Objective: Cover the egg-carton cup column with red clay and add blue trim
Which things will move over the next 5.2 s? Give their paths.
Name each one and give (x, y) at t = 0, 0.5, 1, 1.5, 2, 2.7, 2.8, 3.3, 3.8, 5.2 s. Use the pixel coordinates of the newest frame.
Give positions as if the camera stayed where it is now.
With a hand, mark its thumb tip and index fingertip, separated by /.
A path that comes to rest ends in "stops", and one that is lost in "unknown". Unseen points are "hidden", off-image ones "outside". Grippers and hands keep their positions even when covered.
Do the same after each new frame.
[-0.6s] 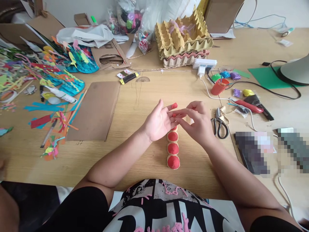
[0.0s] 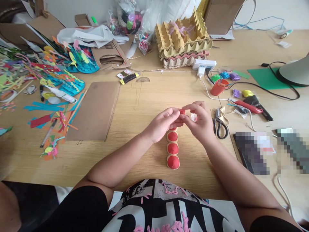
small piece of red clay: (182, 112) (179, 115) (186, 113) (181, 115) (180, 114) (179, 118) (179, 119) (179, 119) (177, 114) (174, 114)
clear packet of red clay: (194, 117) (192, 118) (191, 119) hidden hidden (202, 119) stops
left hand: (182, 108)/(183, 114) (182, 110)/(178, 113) (178, 107)/(181, 108) (181, 113)/(180, 114) (179, 115)/(183, 112) (180, 115)/(177, 119) (180, 116)/(174, 122) (179, 115)/(172, 123) (177, 111)/(172, 118) (171, 115)/(172, 114)
right hand: (180, 114)/(180, 108) (176, 118)/(173, 109) (187, 106)/(187, 111) (186, 108)/(179, 117) (182, 108)/(181, 123) (181, 114)/(182, 125) (180, 114)/(183, 128) (180, 111)/(183, 127) (178, 110)/(179, 121) (172, 114)/(177, 114)

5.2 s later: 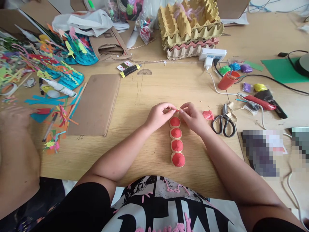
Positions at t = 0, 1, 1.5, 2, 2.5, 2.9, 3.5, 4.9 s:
egg-carton cup strip with red tops: (176, 135) (179, 135) (179, 137) (178, 136) (176, 135) (175, 136) (184, 138) (177, 137)
left hand: (174, 110)/(175, 110) (177, 102)/(179, 106) (179, 106)/(180, 107) (181, 106)/(176, 106) (181, 107)/(176, 106) (180, 107)/(181, 108) (179, 107)/(184, 110) (186, 106)/(181, 109)
right hand: (176, 110)/(181, 110) (185, 108)/(190, 106) (185, 109)/(189, 107) (184, 110)/(188, 109) (183, 110)/(188, 108) (185, 109)/(189, 109) (187, 109)/(189, 106) (180, 111)/(181, 103)

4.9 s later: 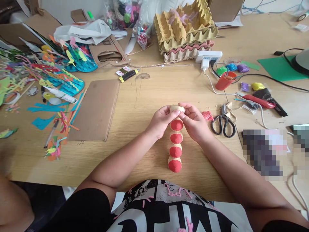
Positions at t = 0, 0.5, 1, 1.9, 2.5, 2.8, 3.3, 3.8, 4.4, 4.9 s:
left hand: (184, 108)/(179, 111) (179, 108)/(176, 112) (178, 108)/(174, 114) (179, 108)/(175, 115) (180, 106)/(177, 113) (181, 109)/(179, 107) (182, 113)/(177, 102) (178, 110)/(177, 102) (178, 117)/(179, 103) (180, 117)/(178, 104)
right hand: (178, 113)/(179, 105) (179, 114)/(180, 107) (181, 111)/(182, 107) (182, 109)/(183, 109) (179, 112)/(180, 108) (179, 110)/(179, 106) (180, 114)/(180, 107) (185, 110)/(183, 107) (183, 118)/(179, 110) (181, 119)/(179, 109)

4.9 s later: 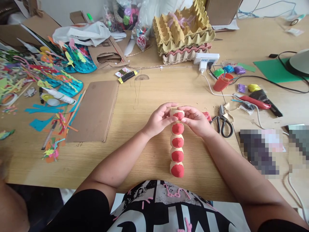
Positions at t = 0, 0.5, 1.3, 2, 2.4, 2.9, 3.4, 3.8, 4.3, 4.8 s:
left hand: (179, 118)/(177, 106) (181, 119)/(175, 105) (179, 116)/(174, 103) (177, 114)/(174, 102) (176, 113)/(173, 101) (175, 111)/(173, 101) (176, 109)/(174, 103) (179, 109)/(175, 103) (180, 112)/(174, 101) (178, 112)/(174, 104)
right hand: (180, 120)/(178, 110) (181, 116)/(176, 109) (178, 117)/(176, 110) (178, 116)/(177, 108) (178, 116)/(176, 108) (177, 116)/(177, 108) (180, 111)/(178, 108) (178, 111)/(179, 110) (177, 112)/(180, 110) (179, 109)/(179, 111)

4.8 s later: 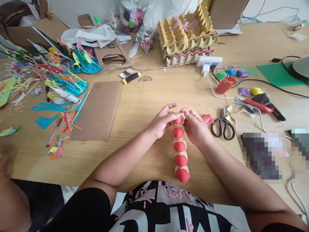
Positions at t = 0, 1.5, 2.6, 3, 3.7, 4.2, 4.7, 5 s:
egg-carton cup strip with red tops: (180, 147) (179, 141) (180, 141) (181, 142) (180, 143) (183, 141) (177, 142) (177, 140)
small piece of red clay: (177, 121) (179, 115) stops
left hand: (181, 114)/(177, 105) (181, 116)/(175, 102) (181, 120)/(175, 101) (180, 118)/(176, 101) (178, 116)/(175, 100) (176, 108)/(183, 113) (177, 108)/(182, 114) (178, 108)/(181, 111)
right hand: (182, 110)/(182, 113) (178, 118)/(179, 110) (182, 117)/(177, 109) (178, 119)/(178, 111) (184, 115)/(182, 110) (184, 114)/(185, 105) (183, 111)/(178, 116) (183, 110)/(178, 114)

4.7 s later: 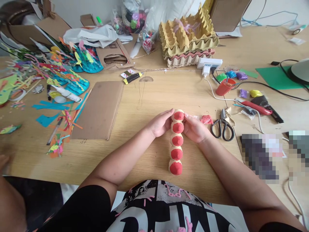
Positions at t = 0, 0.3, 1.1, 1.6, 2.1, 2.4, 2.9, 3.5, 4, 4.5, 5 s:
egg-carton cup strip with red tops: (177, 142) (177, 140) (173, 141) (176, 145) (176, 139) (176, 141) (176, 141) (176, 141) (176, 139) (174, 140) (181, 135)
left hand: (177, 108)/(183, 115) (178, 109)/(181, 112) (174, 110)/(179, 113) (175, 114)/(178, 120) (175, 109)/(178, 113) (175, 110)/(174, 117) (175, 110)/(173, 118) (177, 110)/(174, 117) (179, 108)/(174, 117) (177, 110)/(172, 115) (177, 110)/(178, 112)
right hand: (183, 112)/(178, 117) (184, 111)/(178, 115) (181, 113)/(178, 118) (183, 117)/(181, 122) (181, 109)/(178, 116) (181, 110)/(179, 119) (180, 112)/(180, 119) (179, 110)/(178, 119) (177, 109)/(178, 118) (179, 110)/(176, 117) (181, 106)/(180, 114)

